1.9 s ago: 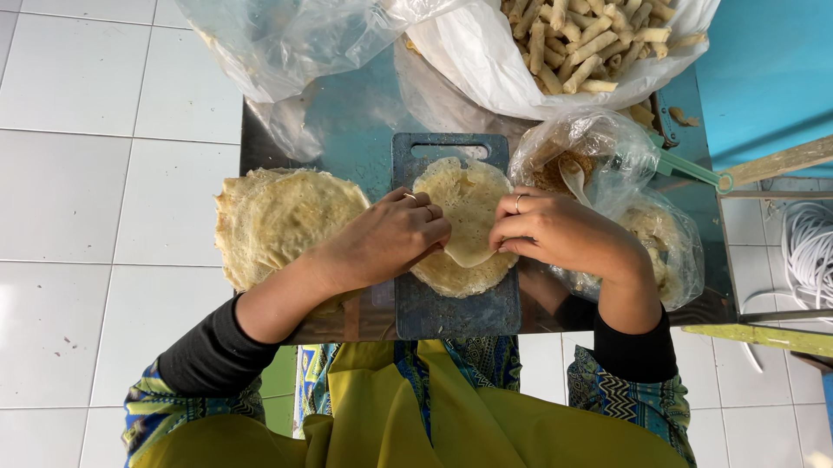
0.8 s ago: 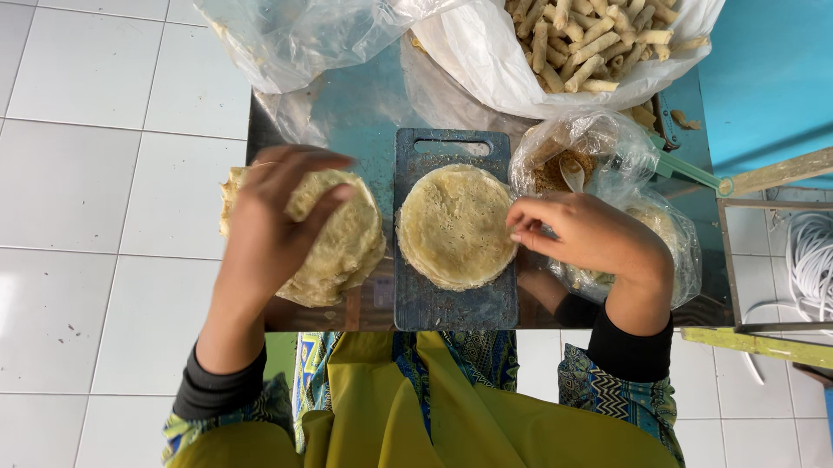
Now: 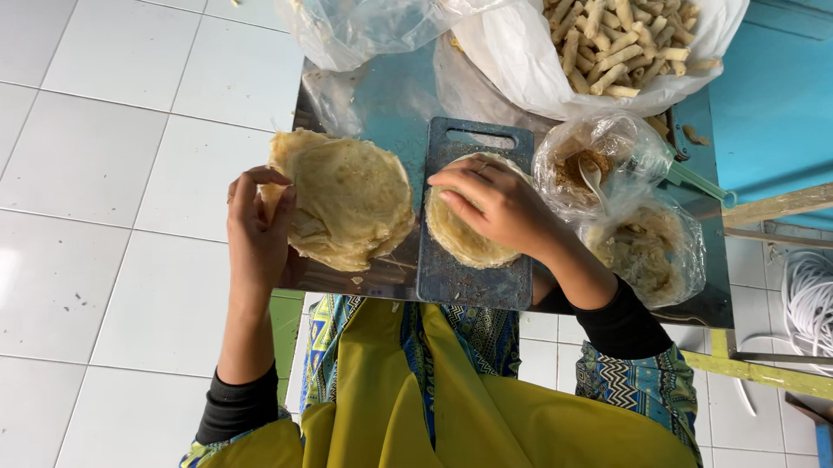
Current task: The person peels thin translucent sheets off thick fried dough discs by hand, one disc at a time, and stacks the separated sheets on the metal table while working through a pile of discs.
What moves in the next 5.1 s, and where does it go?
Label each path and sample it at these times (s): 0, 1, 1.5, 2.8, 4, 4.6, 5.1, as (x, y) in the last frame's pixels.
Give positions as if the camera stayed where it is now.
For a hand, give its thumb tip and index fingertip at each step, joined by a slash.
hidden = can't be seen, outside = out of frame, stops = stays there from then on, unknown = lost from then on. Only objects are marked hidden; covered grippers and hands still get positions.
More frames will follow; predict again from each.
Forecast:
thick pile of dough discs: (338, 199) (396, 130) (454, 78) (396, 84) stops
thin round dough sheet: hidden hidden hidden hidden (496, 117) (512, 83) (589, 93)
thin round dough sheet: hidden hidden (504, 104) (481, 120) (478, 127) (428, 95) (428, 101)
left hand: (293, 197)/(274, 182) (408, 194)/(399, 164) (434, 96)/(435, 72) (471, 154)/(466, 154) (453, 143)/(449, 130) (400, 101)/(430, 89) (378, 94)/(400, 80)
right hand: (447, 197)/(440, 185) (426, 177)/(440, 144) (513, 73)/(511, 76) (526, 113)/(539, 91) (518, 109)/(515, 122) (565, 92)/(548, 96) (686, 91)/(665, 87)

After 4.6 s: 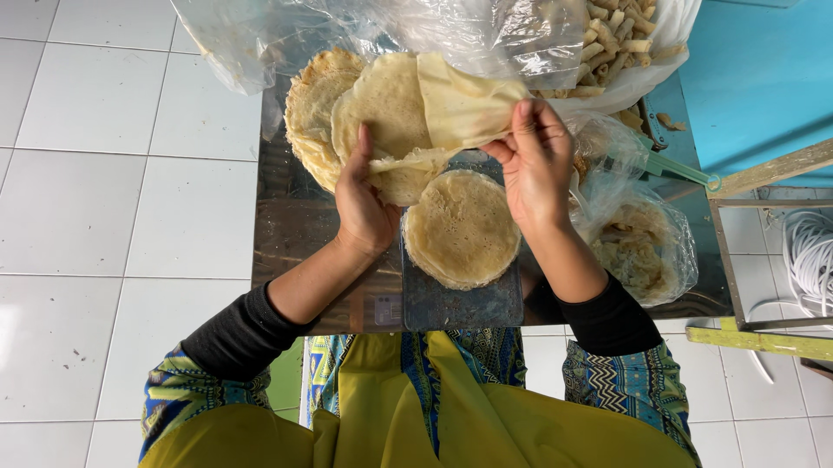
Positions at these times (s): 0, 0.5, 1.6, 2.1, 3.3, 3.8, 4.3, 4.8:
thin round dough sheet: (469, 107) (549, 107) (476, 251) (476, 251) (476, 251) (476, 251) hidden hidden
thin round dough sheet: hidden hidden hidden (461, 200) (468, 197) (476, 189) (486, 229) (465, 225)
thin round dough sheet: (388, 124) (390, 129) (434, 233) (415, 240) (400, 254) (400, 253) (379, 286) (377, 273)
left hand: (360, 135)/(390, 117) (337, 129)/(359, 110) (481, 232)/(476, 206) (472, 219)/(458, 187) (463, 231)/(462, 221) (461, 209)/(437, 216) (444, 228)/(431, 232) (430, 212)/(410, 208)
right hand: (526, 107)/(509, 113) (649, 92)/(627, 90) (491, 199)/(486, 159) (487, 180)/(484, 173) (489, 146)/(491, 150) (506, 137)/(505, 134) (490, 177)/(488, 175) (475, 175)/(479, 172)

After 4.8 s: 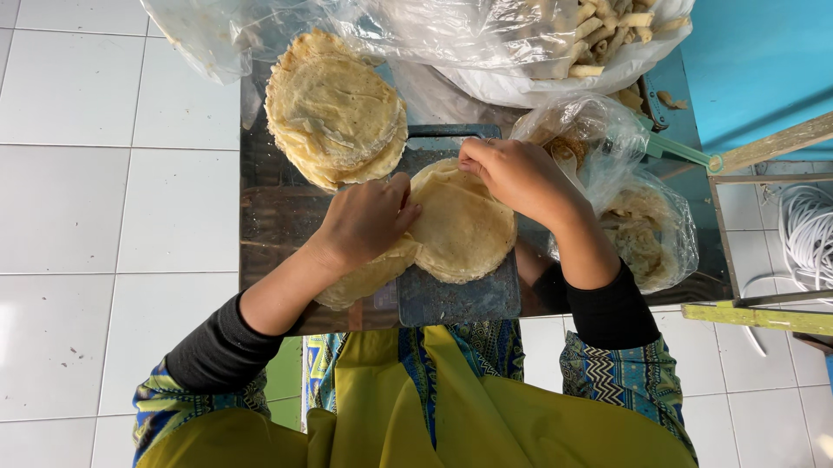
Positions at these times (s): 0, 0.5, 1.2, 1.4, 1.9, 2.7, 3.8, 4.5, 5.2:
thin round dough sheet: hidden hidden hidden (439, 163) (521, 117) (467, 235) (457, 219) (454, 231) (454, 231)
thin round dough sheet: (368, 270) (378, 238) (421, 168) (418, 176) (384, 140) (364, 250) (369, 244) (400, 185) (436, 157)
left hand: (422, 205)/(401, 202) (392, 156)/(397, 153) (419, 168)/(415, 162) (416, 167)/(420, 157) (332, 124)/(331, 115) (434, 208)/(423, 216) (413, 189)/(402, 186) (377, 136)/(392, 129) (422, 181)/(420, 120)
right hand: (468, 164)/(472, 161) (472, 153)/(470, 132) (444, 174)/(454, 142) (454, 169)/(456, 148) (601, 94)/(592, 94) (461, 202)/(458, 191) (457, 187)/(446, 148) (445, 164)/(450, 158) (451, 163)/(450, 161)

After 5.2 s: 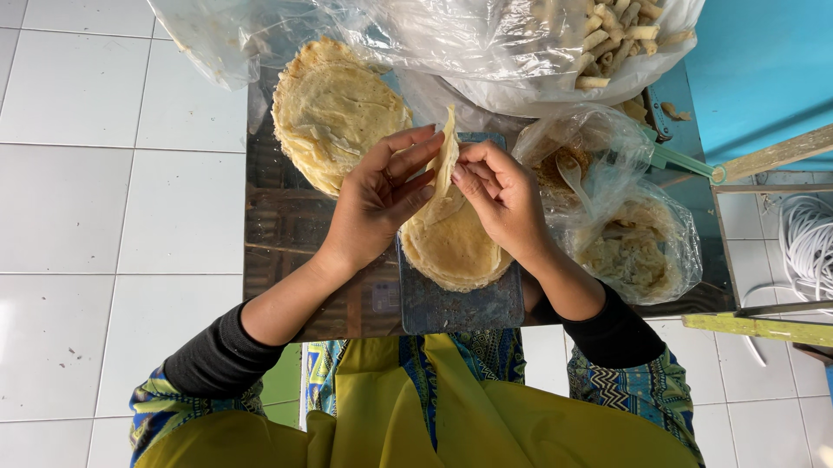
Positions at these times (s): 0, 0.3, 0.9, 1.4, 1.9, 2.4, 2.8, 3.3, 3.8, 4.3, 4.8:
thin round dough sheet: hidden hidden hidden hidden hidden hidden (442, 180) (436, 164) (433, 179) stops
thin round dough sheet: (442, 166) (443, 162) (431, 178) (436, 183) (438, 185) (440, 177) (428, 177) (421, 170) stops
left hand: (429, 191)/(428, 130) (438, 191)/(437, 145) (412, 166)/(434, 154) (411, 162)/(428, 152) (423, 171)/(428, 167) (402, 168)/(414, 158) (397, 155)/(409, 148) (387, 155)/(395, 149) (403, 157)/(409, 152) (399, 158)/(403, 153) (409, 162)/(412, 153)
right hand: (457, 173)/(457, 170) (454, 176)/(452, 169) (452, 182)/(454, 183) (450, 178)/(471, 179) (454, 187)/(472, 157) (458, 175)/(478, 182) (464, 177)/(487, 164) (461, 160)/(463, 162) (459, 167)/(462, 169) (466, 156)/(463, 156) (456, 172)/(464, 168)

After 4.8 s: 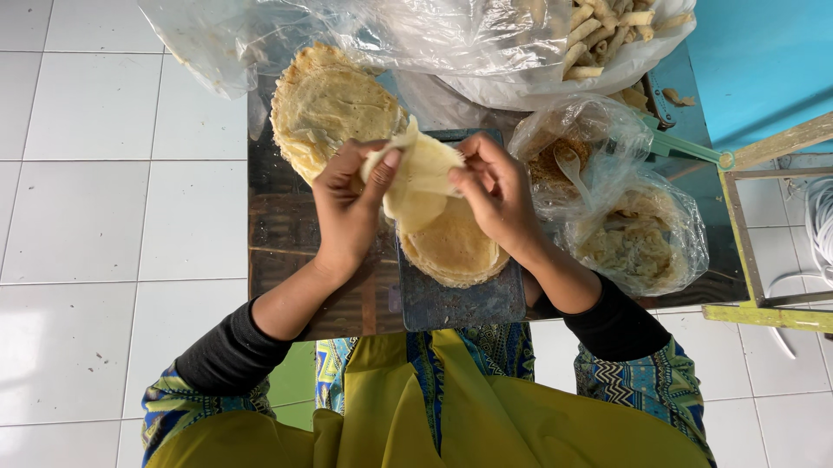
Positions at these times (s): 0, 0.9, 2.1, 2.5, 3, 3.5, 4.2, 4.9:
thin round dough sheet: (427, 173) (447, 160) (455, 227) (450, 229) (450, 229) hidden hidden hidden
thin round dough sheet: (411, 174) (400, 174) (348, 162) (391, 179) (455, 171) (454, 209) (453, 224) (453, 242)
left hand: (399, 160)/(403, 151) (391, 157)/(398, 158) (328, 133)/(345, 127) (392, 164)/(405, 171) (427, 183)/(424, 176) (441, 259)/(436, 253) (369, 137)/(370, 123) (345, 122)/(279, 91)
right hand: (447, 169)/(455, 164) (474, 147)/(475, 147) (441, 181)/(439, 167) (439, 186)/(436, 120) (501, 161)/(499, 152) (504, 240)/(497, 236) (475, 281)/(465, 267) (453, 202)/(445, 195)

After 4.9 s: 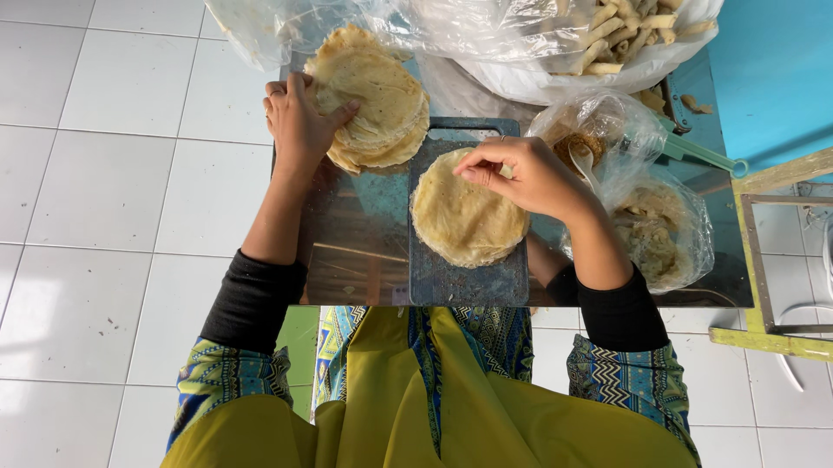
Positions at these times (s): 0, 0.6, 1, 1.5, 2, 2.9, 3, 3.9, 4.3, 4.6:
thick pile of dough discs: (367, 100) (365, 119) (360, 172) (321, 239) (310, 249) (324, 238) (324, 240) (348, 244) (360, 245) (383, 263)
left hand: (371, 97)/(313, 62) (338, 94)/(343, 88) (317, 167)/(325, 144) (215, 256)/(290, 185) (243, 277)/(280, 221) (281, 312)/(361, 242) (276, 299)/(352, 244) (383, 312)/(376, 261) (366, 296)/(372, 269) (375, 301)/(379, 276)
right hand: (467, 179)/(460, 173) (454, 153)/(445, 135) (443, 204)/(458, 128) (356, 337)/(332, 294) (383, 299)/(380, 294) (346, 334)/(361, 291) (349, 355)/(357, 302) (386, 282)/(387, 269) (366, 313)/(344, 286) (395, 235)/(397, 227)

